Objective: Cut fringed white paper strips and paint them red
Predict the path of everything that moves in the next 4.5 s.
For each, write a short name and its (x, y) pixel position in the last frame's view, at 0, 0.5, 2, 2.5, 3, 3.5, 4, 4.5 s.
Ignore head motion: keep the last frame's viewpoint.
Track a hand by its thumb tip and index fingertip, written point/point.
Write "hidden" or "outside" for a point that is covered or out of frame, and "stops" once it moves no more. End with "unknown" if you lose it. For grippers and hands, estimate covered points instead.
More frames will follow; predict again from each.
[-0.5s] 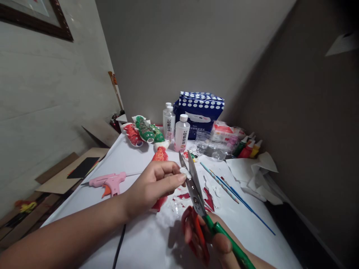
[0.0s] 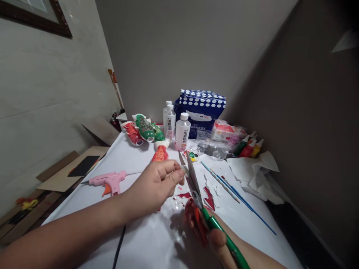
green and red handled scissors: (201, 207) (203, 207) (201, 210) (203, 210) (205, 210) (205, 208) (205, 207) (207, 211)
left hand: (186, 169)/(179, 183) (187, 172)/(182, 186) (188, 174)/(176, 187) (188, 177)/(178, 190) (189, 179)/(181, 192) (192, 179)/(182, 194) (184, 178)/(180, 194) (183, 184)/(174, 192)
right hand: (188, 222)/(181, 212) (219, 230)/(196, 236) (187, 224)/(181, 213) unknown

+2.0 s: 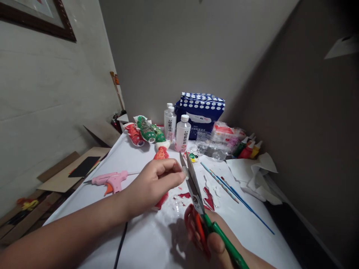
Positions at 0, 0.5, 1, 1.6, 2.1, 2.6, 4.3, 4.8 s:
left hand: (188, 172)/(177, 185) (188, 176)/(179, 188) (189, 178)/(181, 189) (192, 177)/(182, 192) (185, 176)/(180, 191) (184, 181)/(175, 190) (185, 166)/(183, 173) (185, 171)/(184, 177)

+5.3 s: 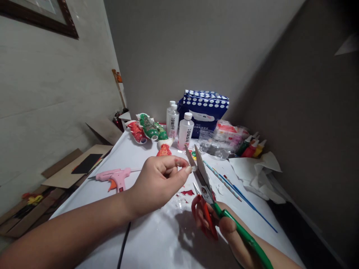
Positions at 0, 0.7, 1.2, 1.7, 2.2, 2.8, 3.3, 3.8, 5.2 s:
small translucent white piece: (193, 169) (192, 161) (188, 164) (186, 165) (186, 166) (187, 165) (190, 163) (188, 166) (186, 164)
left hand: (189, 169)/(188, 174) (187, 169)/(187, 169) (187, 163)/(183, 170) (185, 163)/(180, 174) (185, 164)/(183, 176) (185, 164)/(183, 174) (188, 168)/(187, 167) (189, 164)/(186, 171) (189, 163)/(184, 170)
right hand: (226, 220)/(207, 229) (229, 217)/(197, 232) (212, 219)/(198, 226) (220, 224)/(206, 227) (225, 230)/(196, 223) (223, 222)/(208, 226) (220, 218)/(206, 231) (217, 223)/(205, 233) (210, 218)/(206, 229)

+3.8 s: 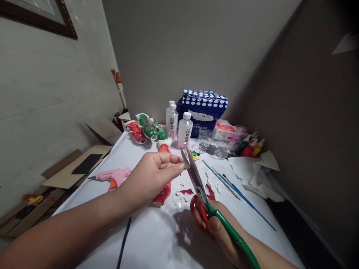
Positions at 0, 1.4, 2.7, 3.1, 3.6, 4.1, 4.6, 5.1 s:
left hand: (187, 164)/(184, 170) (187, 162)/(182, 169) (185, 165)/(177, 172) (185, 162)/(177, 172) (186, 170)/(181, 175) (185, 169)/(179, 177) stops
right hand: (214, 221)/(203, 231) (207, 216)/(204, 228) (208, 216)/(215, 224) (206, 215)/(215, 227) (205, 223)/(200, 221) (218, 220)/(208, 226) (217, 224)/(213, 229) (206, 222)/(204, 227)

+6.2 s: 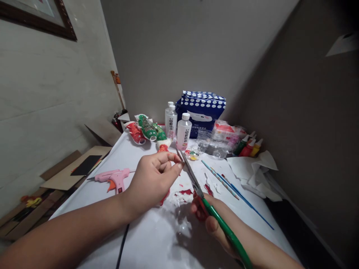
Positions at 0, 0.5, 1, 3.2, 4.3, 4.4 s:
small translucent white piece: (183, 164) (187, 167) (179, 155) (179, 166) (185, 170) (185, 170)
left hand: (183, 164)/(180, 166) (184, 165)/(181, 169) (179, 156)/(177, 153) (177, 166)/(177, 173) (182, 167)/(181, 173) (182, 167)/(181, 174)
right hand: (211, 219)/(195, 218) (220, 222)/(199, 228) (215, 217)/(199, 223) unknown

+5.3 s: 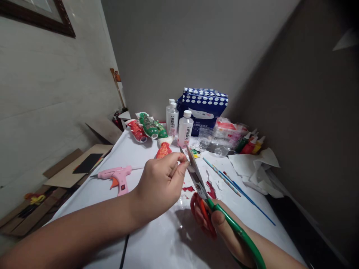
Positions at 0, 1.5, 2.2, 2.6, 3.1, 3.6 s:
left hand: (184, 165)/(184, 172) (197, 166)/(189, 176) (193, 168)/(187, 176) (190, 169)/(179, 175) (192, 162)/(188, 169) (189, 164)/(186, 175)
right hand: (216, 212)/(205, 227) (207, 212)/(203, 219) (210, 211)/(207, 218) (214, 215)/(213, 223) (208, 213)/(204, 222) (212, 217)/(206, 217)

